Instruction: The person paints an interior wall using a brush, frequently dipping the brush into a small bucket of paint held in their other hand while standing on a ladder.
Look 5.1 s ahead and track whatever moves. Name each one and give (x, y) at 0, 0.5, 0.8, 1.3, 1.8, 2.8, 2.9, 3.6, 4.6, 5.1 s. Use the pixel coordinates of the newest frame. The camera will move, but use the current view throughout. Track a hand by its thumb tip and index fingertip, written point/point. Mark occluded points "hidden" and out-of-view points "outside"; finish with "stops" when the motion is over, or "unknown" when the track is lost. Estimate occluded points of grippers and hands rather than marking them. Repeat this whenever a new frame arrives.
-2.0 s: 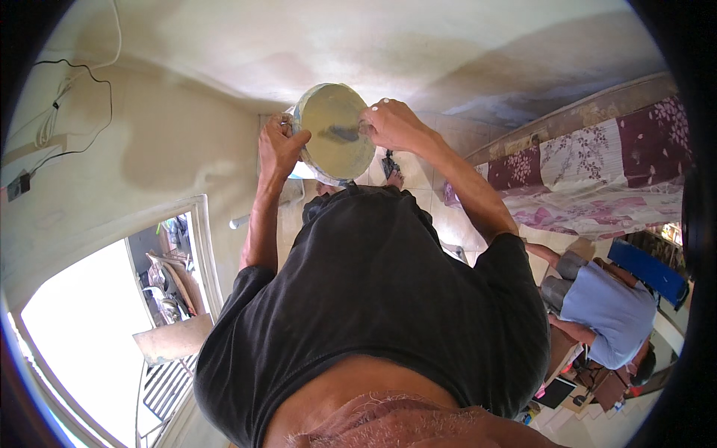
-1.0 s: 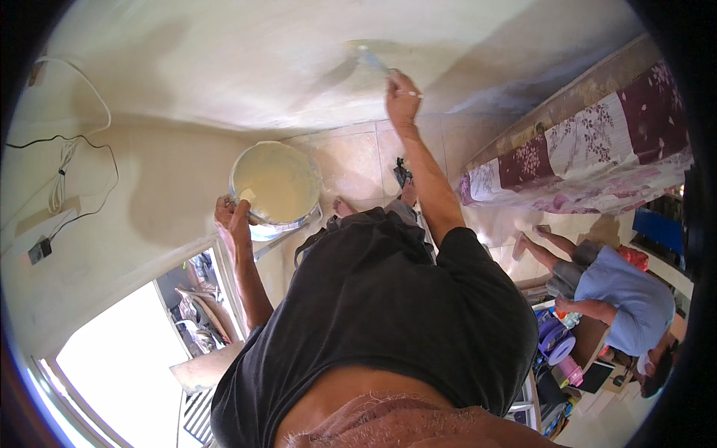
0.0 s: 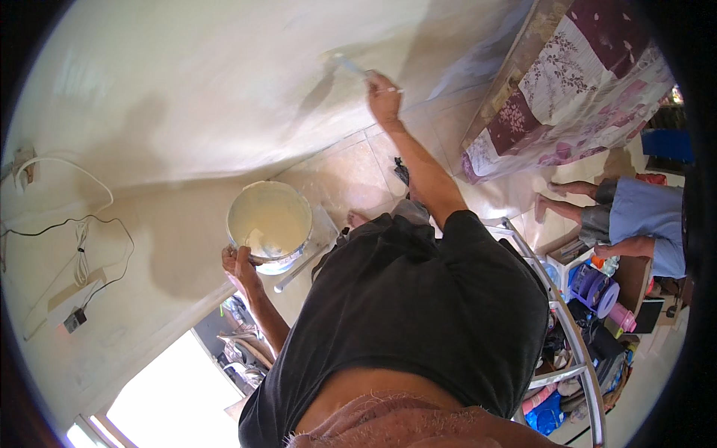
small white paint bucket: (270, 224) (276, 214) (272, 212) (283, 209) (275, 210) (281, 223) (281, 222) (281, 211) (279, 220) (282, 215)
blue paintbrush: (353, 68) (346, 72) (331, 82) (442, 39) (369, 64) (295, 112) (296, 113) (293, 199) (293, 210) (275, 185)
left hand: (246, 247)/(240, 246) (249, 238)/(244, 239) (245, 234)/(240, 234) (253, 228)/(251, 230) (249, 233)/(247, 233) (259, 241)/(256, 245) (259, 241)/(255, 245) (257, 222)/(251, 218) (258, 237)/(253, 233) (263, 238)/(257, 236)
right hand: (368, 83)/(369, 75) (353, 95)/(356, 86) (351, 94)/(349, 85) (442, 60)/(446, 54) (386, 79)/(386, 71) (314, 123)/(314, 116) (317, 123)/(315, 116) (304, 186)/(298, 193) (302, 197)/(298, 191) (287, 164)/(289, 171)

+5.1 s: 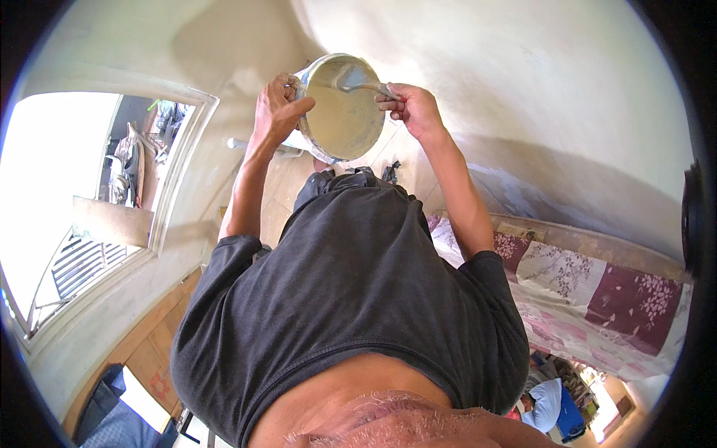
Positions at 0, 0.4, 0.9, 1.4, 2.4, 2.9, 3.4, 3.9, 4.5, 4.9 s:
small white paint bucket: (338, 108) (340, 113) (342, 113) (333, 112) (313, 117) (299, 114) (324, 118) (312, 114) (306, 120) (280, 118)
blue paintbrush: (361, 83) (359, 105) (377, 107) (429, 85) (469, 94) (474, 106) (493, 122) (502, 134) (492, 125) (511, 141)
left hand: (304, 101)/(296, 93) (308, 107)/(301, 99) (310, 108)/(302, 102) (296, 112)/(289, 108) (273, 114)/(272, 107) (259, 111)/(256, 104) (282, 111)/(279, 105) (272, 111)/(266, 106) (271, 112)/(265, 108) (250, 111)/(243, 108)
right hand: (391, 87)/(382, 91) (379, 111)/(372, 116) (402, 113)/(397, 122) (433, 104)/(426, 110) (458, 100)/(448, 104) (470, 117)/(462, 121) (485, 128)/(475, 128) (498, 146)/(492, 150) (481, 133)/(472, 135) (505, 157)/(500, 159)

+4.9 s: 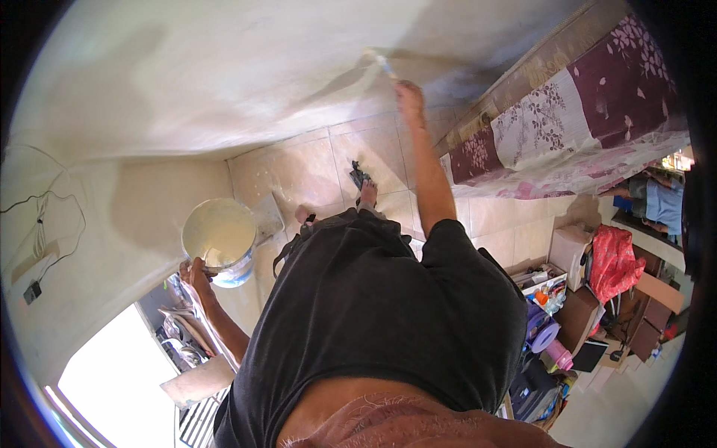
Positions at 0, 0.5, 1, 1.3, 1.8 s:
small white paint bucket: (220, 239) (223, 235) (213, 242) (212, 230) (217, 212)
blue paintbrush: (385, 67) (375, 72) (286, 89) (413, 73) (274, 148)
left hand: (197, 255)/(194, 255) (200, 256)/(199, 259) (193, 258)/(192, 261) (192, 248)/(192, 248) (194, 229)/(192, 227)
right hand: (396, 84)/(395, 89) (366, 85)/(360, 94) (301, 99)/(302, 108) (410, 92)/(408, 98) (296, 151)/(294, 139)

